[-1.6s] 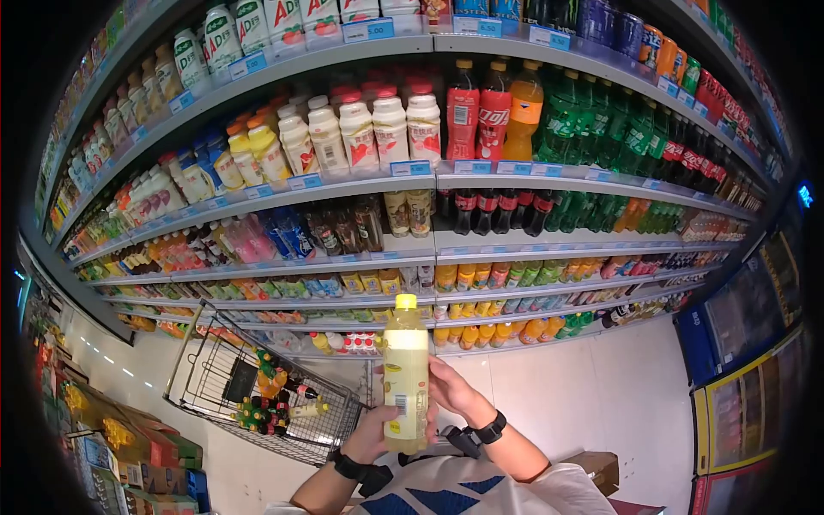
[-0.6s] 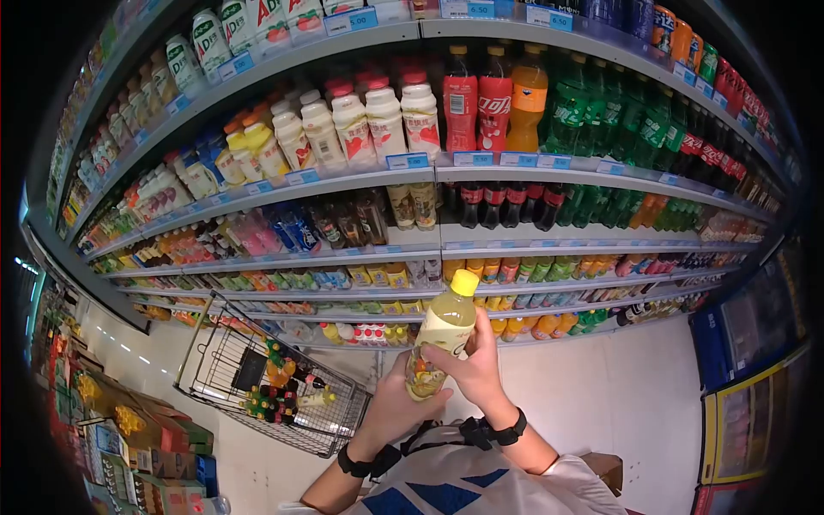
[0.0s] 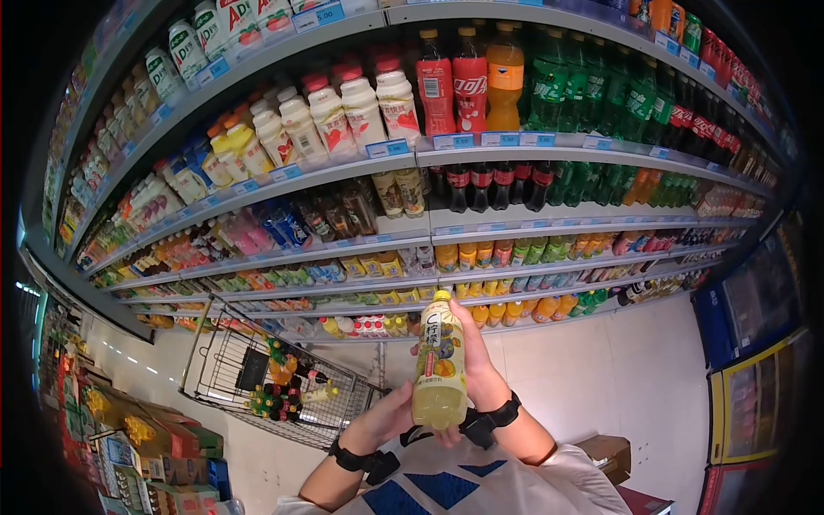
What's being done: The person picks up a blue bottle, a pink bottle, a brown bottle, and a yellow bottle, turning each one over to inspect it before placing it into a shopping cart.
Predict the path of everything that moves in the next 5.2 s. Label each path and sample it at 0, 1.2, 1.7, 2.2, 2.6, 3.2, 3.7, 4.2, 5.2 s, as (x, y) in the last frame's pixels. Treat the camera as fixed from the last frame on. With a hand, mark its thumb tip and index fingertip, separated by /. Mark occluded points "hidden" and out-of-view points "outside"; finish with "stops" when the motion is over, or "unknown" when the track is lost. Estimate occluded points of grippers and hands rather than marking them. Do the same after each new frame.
yellow lemon drink bottle: (440, 360) (437, 345) (443, 355) (421, 353) (413, 352) (394, 268) (386, 201) stops
left hand: (402, 380)/(458, 391) (458, 399)/(440, 365) (435, 404)/(454, 383) (413, 379)/(443, 372) (423, 381)/(421, 370) (357, 397)/(341, 369) (316, 424)/(302, 414) (312, 422)/(301, 414) (269, 428)/(262, 437)
right hand: (458, 298)/(427, 315) (422, 353)/(444, 298) (436, 347)/(436, 302) (431, 316)/(428, 297) (411, 330)/(412, 306) (376, 279)/(394, 250) (370, 209)/(388, 190) (371, 206)/(389, 197) (311, 383)/(314, 381)

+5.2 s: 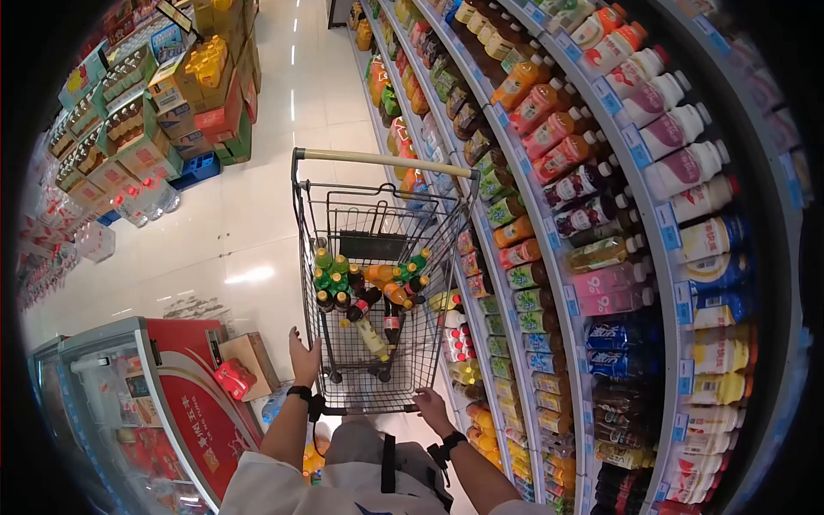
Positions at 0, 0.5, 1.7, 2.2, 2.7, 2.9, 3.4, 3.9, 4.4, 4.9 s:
yellow lemon drink bottle: (372, 339) (372, 339) (425, 450) outside outside outside outside outside outside outside
left hand: (317, 340)/(295, 327) (314, 325)/(313, 323) (343, 364)/(324, 349) outside/(467, 513) outside outside outside outside outside outside
right hand: (413, 396)/(414, 392) (381, 358)/(386, 350) (436, 472)/(446, 451) outside outside outside outside outside outside outside

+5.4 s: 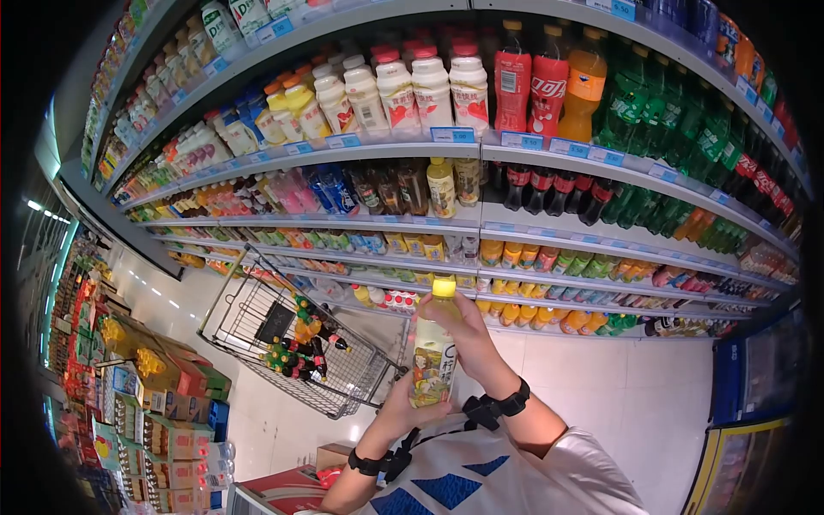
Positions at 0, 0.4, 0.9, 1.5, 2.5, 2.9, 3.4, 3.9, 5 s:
yellow lemon drink bottle: (434, 348) (432, 366) (421, 324) (346, 305) (324, 296) (394, 257) (473, 186) (466, 183) (451, 191)
left hand: (446, 406)/(443, 380) (393, 389)/(448, 398) (425, 382)/(421, 356) (322, 333)/(360, 337) (322, 325)/(340, 315) (389, 291)/(393, 269) (383, 327)/(377, 308) (388, 348)/(371, 338) (342, 368)/(330, 366)
right hand: (437, 305)/(423, 302) (444, 295)/(427, 307) (426, 276)/(424, 270) (367, 250)/(369, 245) (314, 261)/(328, 258) (377, 249)/(398, 234) (461, 191)/(488, 175) (454, 193)/(473, 177) (370, 231)/(372, 226)

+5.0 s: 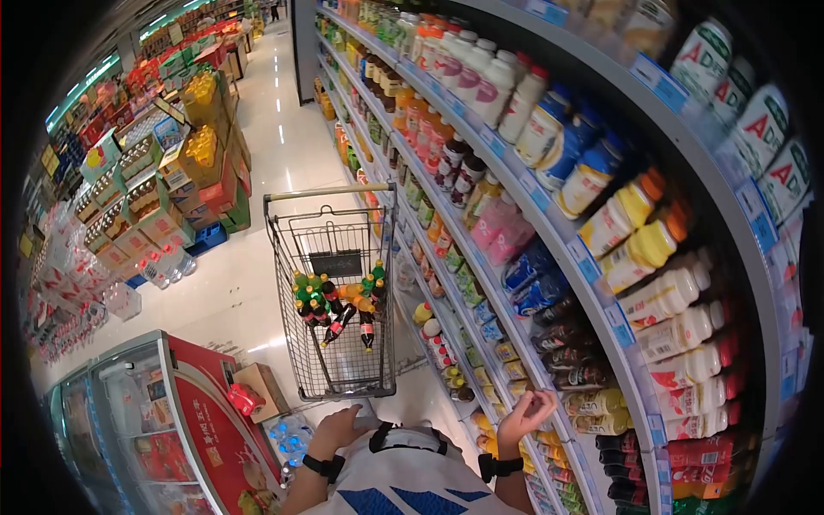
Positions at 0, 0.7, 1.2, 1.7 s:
left hand: (370, 429)/(359, 408) (304, 389)/(293, 380) (350, 404)/(341, 405) (309, 356)/(291, 348)
right hand: (531, 395)/(538, 393) (408, 317)/(411, 305) (381, 299)/(391, 289) (385, 279)/(393, 280)

